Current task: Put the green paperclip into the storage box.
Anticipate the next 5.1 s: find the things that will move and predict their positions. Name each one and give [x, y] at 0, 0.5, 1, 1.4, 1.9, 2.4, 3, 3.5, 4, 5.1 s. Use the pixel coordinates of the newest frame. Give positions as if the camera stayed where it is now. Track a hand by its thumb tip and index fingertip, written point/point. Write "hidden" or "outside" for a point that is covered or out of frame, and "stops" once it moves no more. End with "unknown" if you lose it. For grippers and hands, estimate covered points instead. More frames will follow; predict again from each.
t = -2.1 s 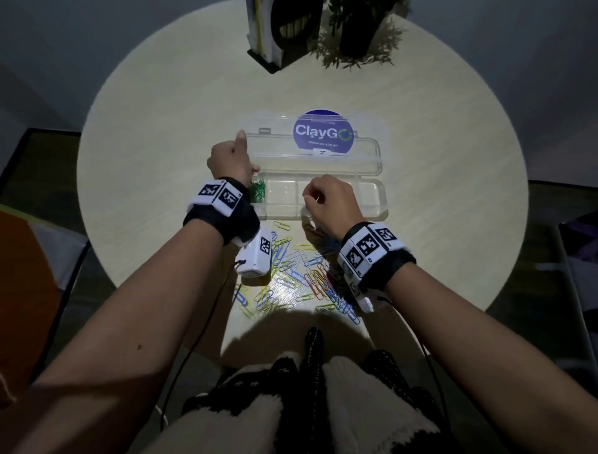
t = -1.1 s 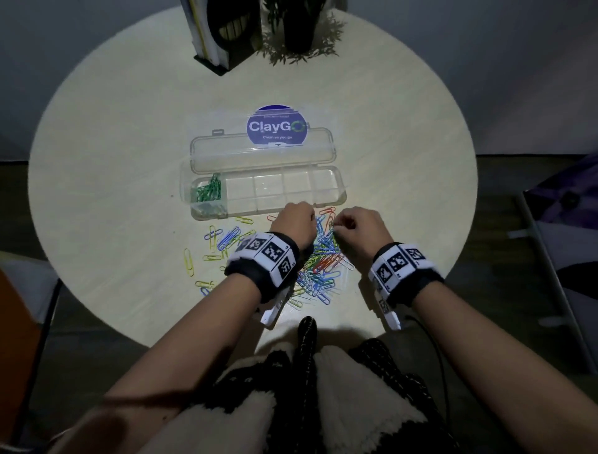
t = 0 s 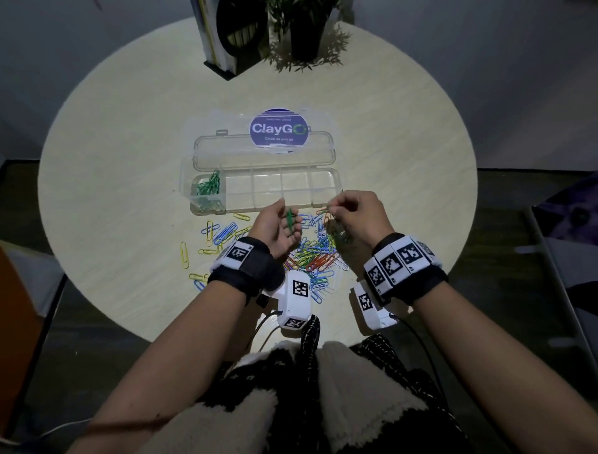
bunch of green paperclips: [290, 219] [291, 224] [288, 207] [276, 227] [258, 236] [271, 227] [277, 233] [263, 230] [263, 231] [249, 238]
left hand: [281, 201]/[295, 211] [290, 210]/[297, 216] [285, 190]/[300, 195] [286, 210]/[294, 212] [259, 216]/[266, 222] [274, 209]/[278, 213] [274, 218]/[284, 228] [263, 212]/[271, 223] [260, 215]/[270, 224] [250, 222]/[255, 233]
right hand: [332, 207]/[327, 207] [338, 206]/[333, 207] [325, 237]/[327, 232] [328, 233]/[327, 229] [330, 236]/[323, 227] [324, 226]/[320, 225] [304, 216]/[301, 212] [304, 253]/[292, 234] [303, 247]/[304, 243] [308, 251]/[309, 246]

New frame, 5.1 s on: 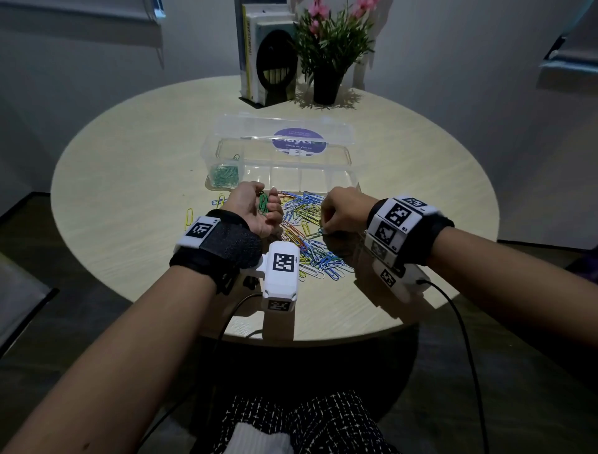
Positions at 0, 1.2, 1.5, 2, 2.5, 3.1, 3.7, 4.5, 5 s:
bunch of green paperclips: [263, 202] [255, 190] [261, 191] [271, 202] [284, 206] [289, 194] [295, 181] [263, 188] hidden
left hand: [266, 189]/[271, 190] [256, 180]/[263, 173] [262, 183]/[270, 176] [272, 193]/[281, 186] [287, 196]/[292, 189] [302, 217]/[303, 217] [304, 179]/[302, 174] [275, 172]/[285, 162] [212, 100]/[222, 114]
right hand: [324, 229]/[324, 227] [349, 209]/[342, 198] [353, 195]/[336, 200] [327, 232]/[326, 233] [329, 231]/[322, 226] [325, 227]/[329, 226] [343, 202]/[336, 188] [268, 141]/[256, 145] [294, 158]/[291, 162]

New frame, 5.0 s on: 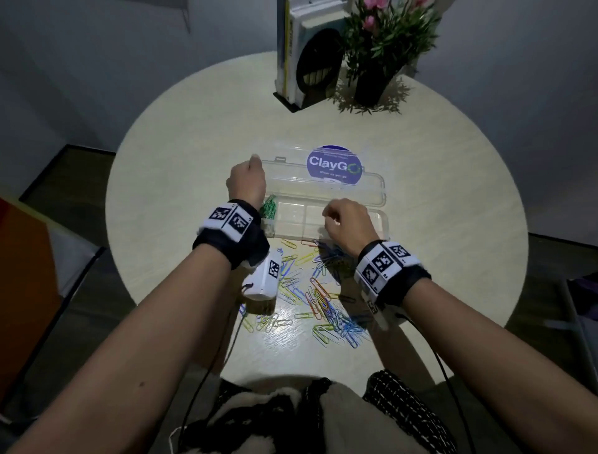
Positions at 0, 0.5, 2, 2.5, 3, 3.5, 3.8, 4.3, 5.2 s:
left hand: [252, 156]/[262, 180] [274, 186]/[268, 192] [319, 264]/[316, 260] [325, 264]/[323, 266] [328, 245]/[336, 246] [319, 243]/[331, 255] [341, 253]/[356, 258] [319, 251]/[316, 260] [311, 261]/[311, 270]
right hand: [329, 219]/[325, 217] [341, 216]/[334, 211] [372, 261]/[367, 261] [391, 259]/[396, 264] [363, 283]/[367, 283] [365, 272]/[364, 281] [342, 267]/[344, 272] [343, 326]/[341, 315] [367, 284]/[360, 287]

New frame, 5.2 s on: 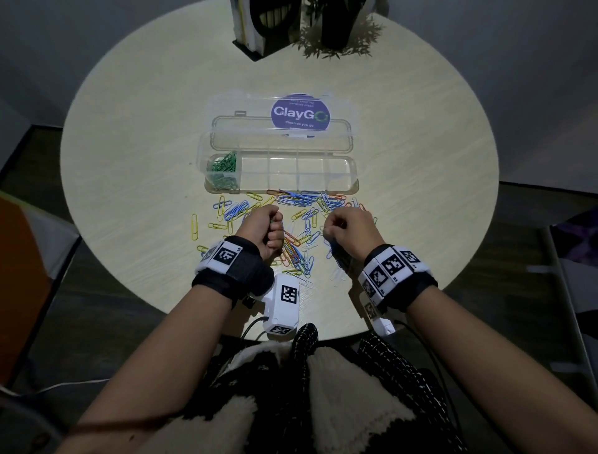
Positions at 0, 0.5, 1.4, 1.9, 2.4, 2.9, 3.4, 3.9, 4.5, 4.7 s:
bunch of green paperclips: hidden [268, 233] hidden hidden hidden hidden hidden [276, 250] hidden hidden
left hand: [276, 211]/[275, 217] [273, 215]/[274, 224] [270, 221]/[269, 229] [273, 223]/[272, 229] [274, 220]/[273, 226] [274, 222]/[275, 229] [280, 220]/[287, 231] [283, 228]/[294, 226] [265, 218]/[260, 227] [264, 219]/[260, 228]
right hand: [333, 229]/[327, 232] [303, 239]/[307, 238] [338, 248]/[332, 252] [336, 242]/[328, 241] [330, 224]/[328, 225] [309, 246]/[308, 238] [319, 240]/[316, 241] [280, 225]/[274, 225] [301, 277]/[300, 272] [323, 274]/[310, 269]

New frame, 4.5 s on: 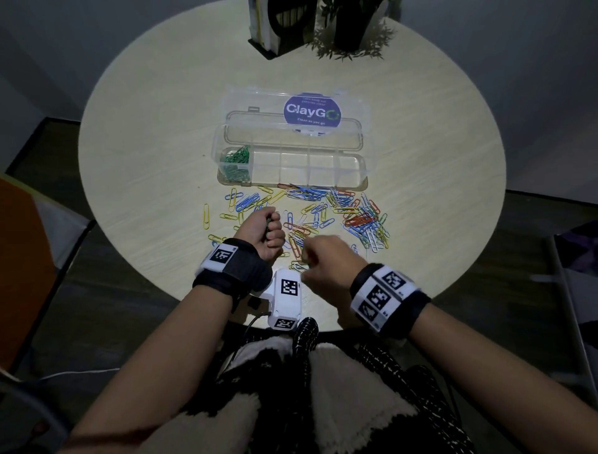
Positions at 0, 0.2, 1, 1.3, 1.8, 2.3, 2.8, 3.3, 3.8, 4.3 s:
bunch of green paperclips: hidden hidden hidden [292, 226] [315, 212] [323, 210] [318, 209] [316, 208] [328, 217] [319, 211]
left hand: [275, 210]/[271, 218] [274, 211]/[271, 219] [284, 211]/[283, 217] [293, 209]/[305, 215] [320, 199]/[323, 204] [329, 199]/[331, 204] [323, 199]/[325, 203] [322, 199]/[323, 203] [332, 199]/[348, 207] [325, 199]/[326, 204]
right hand: [309, 268]/[308, 263] [330, 267]/[318, 261] [311, 253]/[317, 249] [324, 207]/[319, 211] [392, 212]/[395, 218] [386, 217]/[392, 222] [396, 216]/[383, 218] [378, 214]/[378, 220] [350, 200]/[349, 202] [366, 227]/[364, 227]

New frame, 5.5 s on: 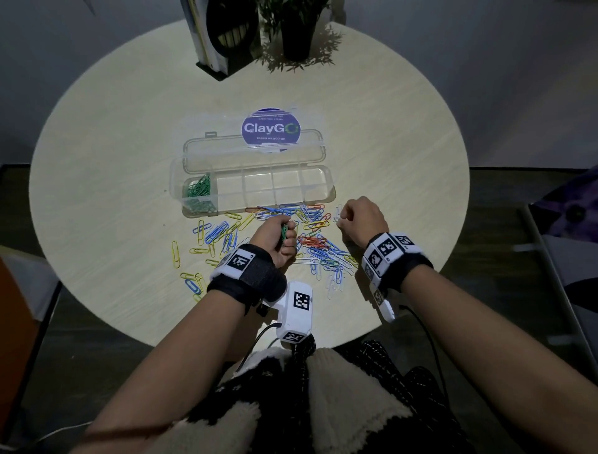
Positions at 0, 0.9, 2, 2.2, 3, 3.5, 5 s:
bunch of green paperclips: [284, 232] [281, 232] [287, 238] [286, 235] [282, 238] [314, 242] [292, 236]
left hand: [289, 220]/[289, 226] [285, 220]/[286, 225] [288, 216]/[303, 219] [290, 218]/[294, 225] [289, 229]/[287, 235] [315, 225]/[322, 233] [299, 226]/[297, 231]
right hand: [340, 218]/[342, 218] [336, 227]/[328, 233] [293, 227]/[289, 217] [328, 211]/[324, 201] [338, 252]/[335, 258] [358, 211]/[354, 213] [349, 228]/[355, 229]

